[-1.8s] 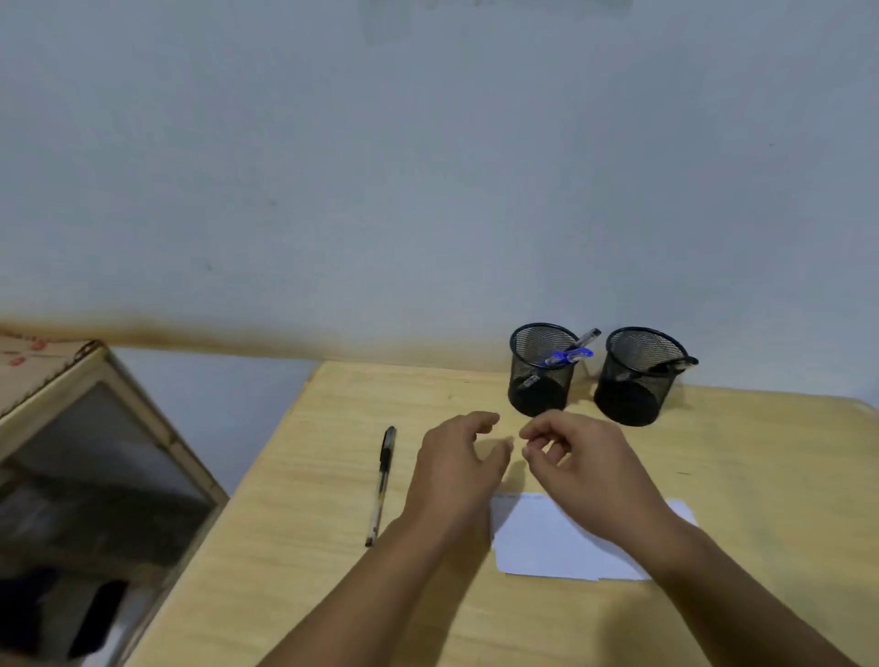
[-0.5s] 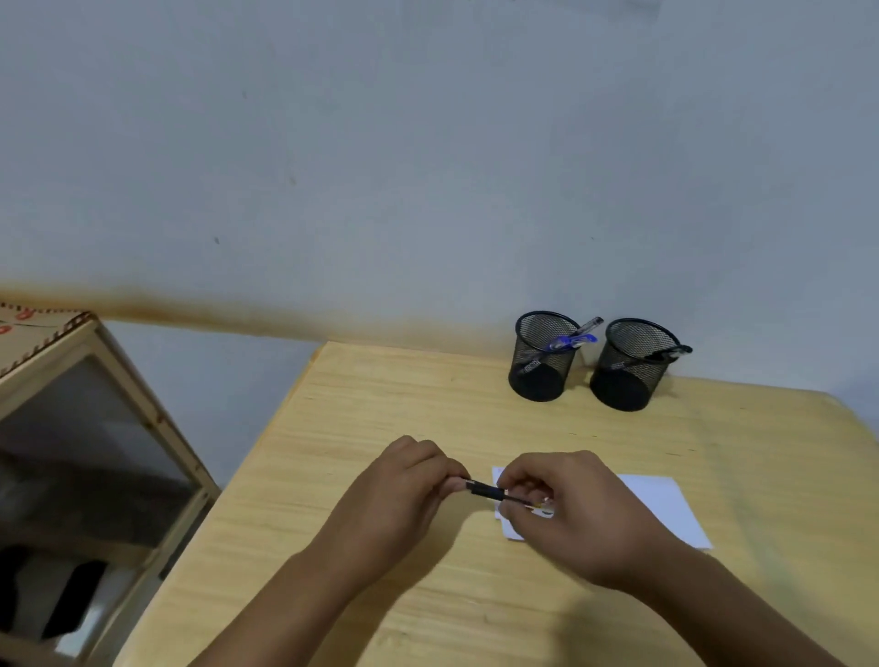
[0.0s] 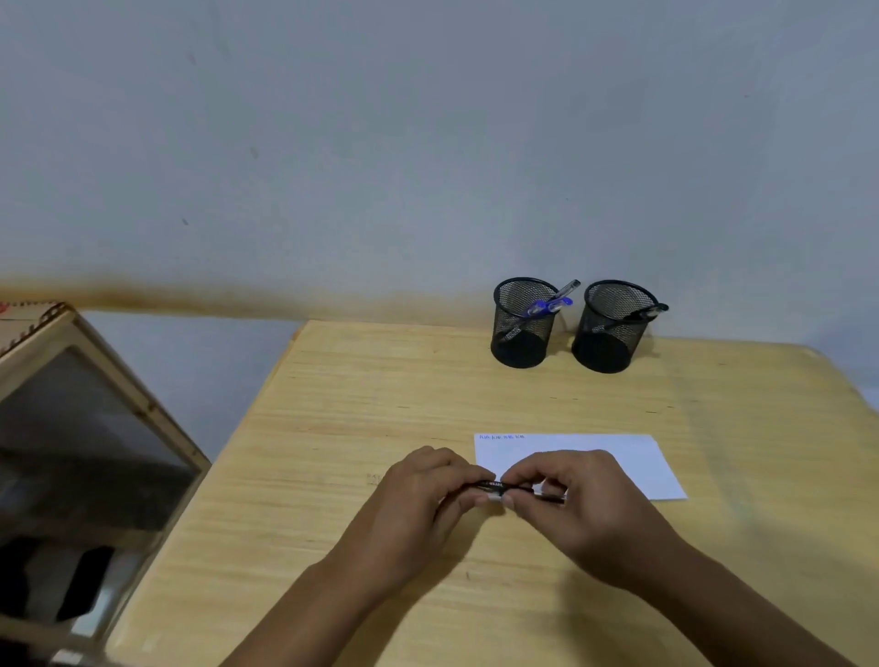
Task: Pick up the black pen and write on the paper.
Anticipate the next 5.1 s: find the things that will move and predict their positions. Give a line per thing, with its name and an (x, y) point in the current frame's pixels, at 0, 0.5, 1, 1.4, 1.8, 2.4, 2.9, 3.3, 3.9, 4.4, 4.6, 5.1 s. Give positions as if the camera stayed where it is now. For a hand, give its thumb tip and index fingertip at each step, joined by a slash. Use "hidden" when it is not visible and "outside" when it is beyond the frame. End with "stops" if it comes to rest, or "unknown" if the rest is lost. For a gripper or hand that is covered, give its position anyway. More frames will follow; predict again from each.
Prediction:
black pen: (533, 494) (532, 505) (554, 502) (566, 512) (580, 499) (618, 464) (595, 417) stops
black pen cap: (485, 485) (478, 486) (457, 460) (424, 452) (438, 461) hidden hidden hidden hidden hidden hidden hidden
left hand: (489, 484)/(498, 472) (473, 485)/(494, 477) (445, 466)/(461, 453) (423, 456)/(433, 445) (446, 469)/(442, 437) (496, 501)/(493, 480) stops
right hand: (511, 493)/(503, 499) (483, 498)/(493, 496) (508, 486)/(519, 495) (546, 488)/(541, 461) (564, 470)/(559, 440) (570, 455)/(571, 433) (545, 426)/(553, 420) (548, 422)/(553, 434) stops

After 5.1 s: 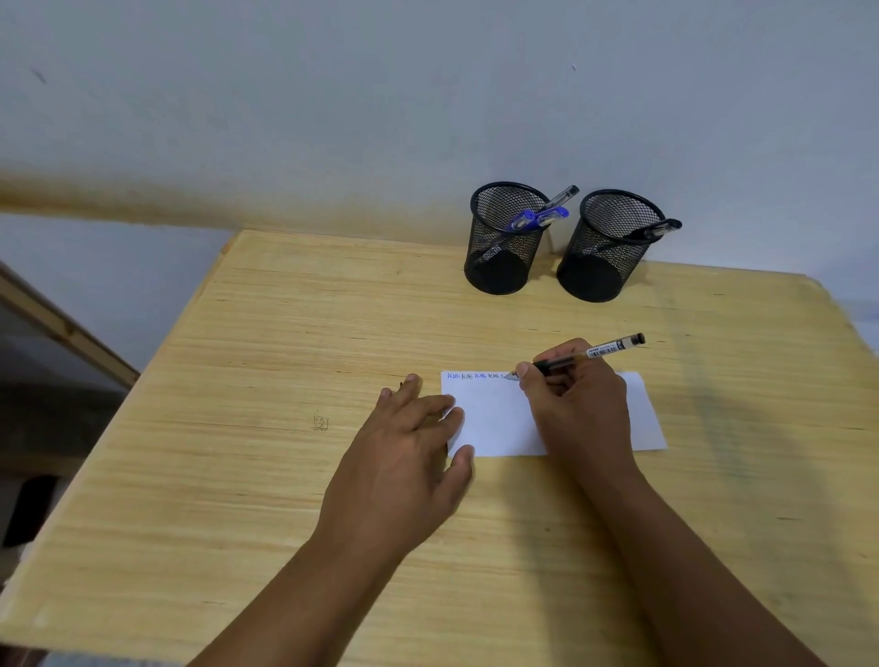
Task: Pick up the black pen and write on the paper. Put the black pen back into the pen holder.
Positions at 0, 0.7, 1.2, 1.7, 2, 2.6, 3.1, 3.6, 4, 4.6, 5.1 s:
black pen: (578, 358) (579, 355) (578, 354) (580, 355) (598, 356) (594, 375) (601, 407) (585, 441) (575, 488) (606, 470) (702, 280)
black pen cap: hidden hidden hidden hidden hidden (422, 416) (421, 401) (427, 461) (463, 504) (501, 493) (687, 353)
white paper: (533, 415) (533, 415) (533, 415) (533, 415) (533, 415) (533, 415) (556, 460) (602, 502) (642, 498) stops
left hand: (464, 451)/(456, 426) (463, 449)/(458, 425) (463, 449)/(457, 425) (464, 449)/(457, 423) (464, 450)/(462, 418) (422, 429)/(426, 388) (426, 400)/(422, 402) (431, 468)/(430, 450) (471, 510)/(478, 494) (506, 494)/(515, 487) (576, 352)/(570, 324)
right hand: (521, 360)/(528, 373) (525, 361)/(535, 369) (523, 359)/(531, 368) (526, 362)/(533, 371) (538, 357)/(550, 365) (526, 372)/(541, 372) (527, 411)/(546, 411) (504, 454)/(518, 449) (492, 507)/(502, 497) (515, 488)/(527, 487) (688, 312)/(701, 312)

